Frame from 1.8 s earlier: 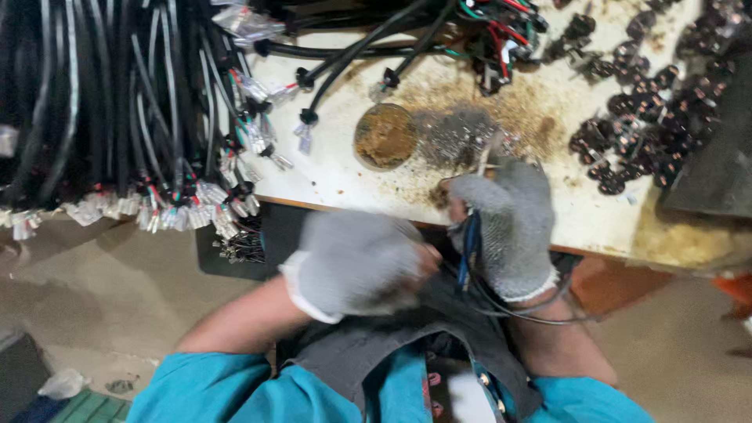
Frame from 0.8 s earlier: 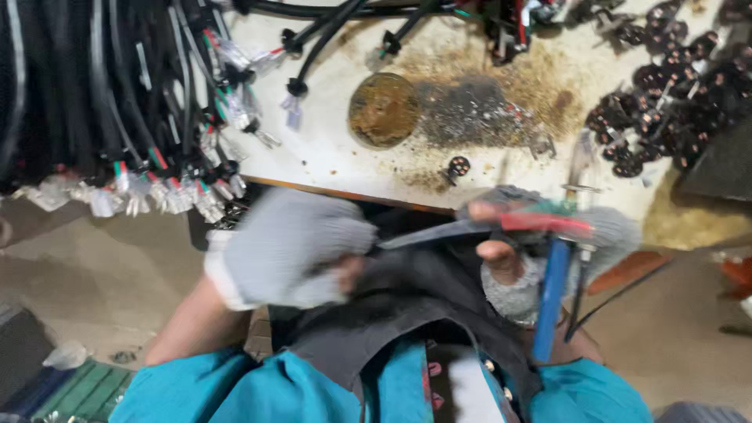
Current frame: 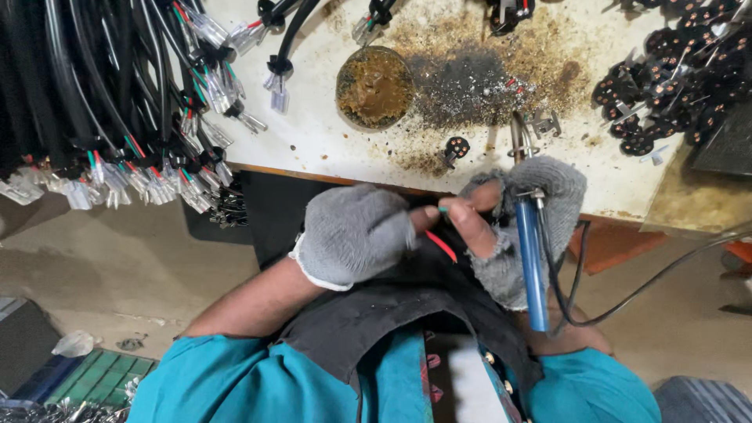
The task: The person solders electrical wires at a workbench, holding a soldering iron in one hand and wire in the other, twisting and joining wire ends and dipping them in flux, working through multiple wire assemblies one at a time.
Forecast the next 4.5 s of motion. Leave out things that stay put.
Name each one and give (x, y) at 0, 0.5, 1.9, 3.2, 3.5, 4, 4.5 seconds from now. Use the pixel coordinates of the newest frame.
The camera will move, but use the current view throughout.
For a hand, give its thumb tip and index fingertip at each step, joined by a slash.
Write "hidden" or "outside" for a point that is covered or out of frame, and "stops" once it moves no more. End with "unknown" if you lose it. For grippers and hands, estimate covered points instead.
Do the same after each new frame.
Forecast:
blue-handled soldering iron: (525, 206) (522, 249) (514, 210) (508, 215) (493, 229) (485, 240) (476, 238)
black cable with red and green wires: (425, 226) (421, 205) (396, 213) (412, 192) (416, 197) stops
left hand: (418, 228)/(421, 220) (419, 221)/(416, 196) (407, 218)/(402, 206) (423, 196)/(413, 170) (420, 207)/(415, 171) (418, 202)/(419, 176) (420, 209)/(419, 173)
right hand: (455, 205)/(470, 199) (458, 232)/(462, 224) (437, 201)/(440, 200) (471, 230)/(492, 192) (465, 227)/(477, 213) (467, 242)/(468, 235) (462, 235)/(467, 224)

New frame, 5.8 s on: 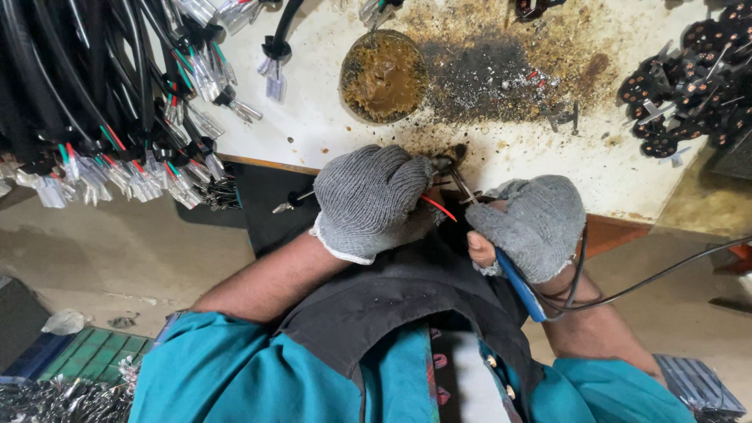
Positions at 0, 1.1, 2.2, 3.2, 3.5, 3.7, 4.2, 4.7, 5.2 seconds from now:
blue-handled soldering iron: (489, 237) (485, 240) (540, 196) (545, 233) (544, 239) (546, 238) (536, 232) (537, 231) (565, 231)
black cable with red and green wires: (423, 197) (422, 194) (423, 197) (428, 215) (432, 222) (436, 225) (432, 222) (438, 222) (427, 216)
small round black connector: (443, 163) (443, 163) (443, 169) (457, 211) (455, 205) (467, 214) (440, 180) (445, 184) (447, 183)
left hand: (434, 207)/(430, 168) (436, 187)/(428, 165) (436, 194)/(428, 166) (418, 226)/(413, 213) (416, 234)/(420, 215) (422, 229)/(429, 220) (429, 235)/(420, 220) (432, 229)/(421, 216) (431, 220)/(420, 216)
right hand: (466, 236)/(473, 221) (465, 234)/(477, 240) (467, 187)/(503, 165) (459, 223)/(471, 216) (457, 233)/(470, 223) (455, 234)/(471, 224) (458, 227)/(469, 219) (466, 233)/(473, 228) (475, 228)/(484, 215)

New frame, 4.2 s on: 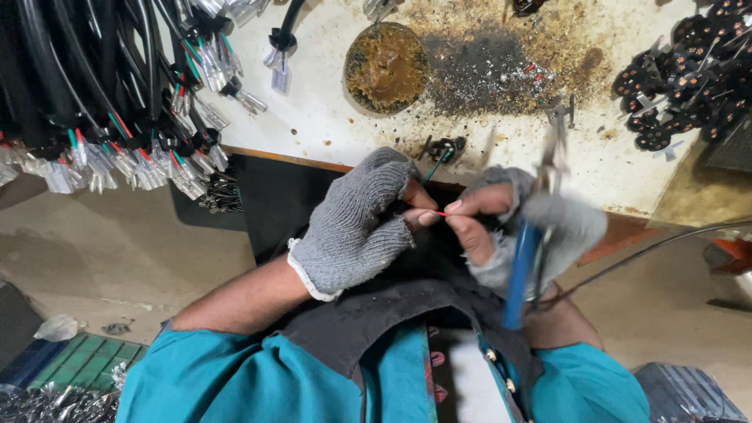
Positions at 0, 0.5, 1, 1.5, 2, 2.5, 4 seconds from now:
blue-handled soldering iron: (535, 221) (536, 221) (563, 219) (537, 214) (566, 207) (559, 186) (485, 185)
black cable with red and green wires: (432, 210) (438, 211) (428, 202) (439, 211) (290, 128) (293, 66) (416, 163)
small round black connector: (443, 150) (446, 157) (449, 155) (444, 151) (272, 52) outside (430, 158)
left hand: (430, 221)/(422, 206) (434, 215)/(422, 203) (432, 205)/(422, 203) (432, 219)/(427, 206) (340, 134)/(321, 140) (331, 86)/(309, 76) (410, 187)/(407, 157)
right hand: (458, 217)/(469, 209) (466, 223)/(472, 219) (475, 217)/(484, 206) (460, 218)/(468, 207) (476, 189)/(496, 182) (475, 152)/(503, 156) (437, 173)/(450, 164)

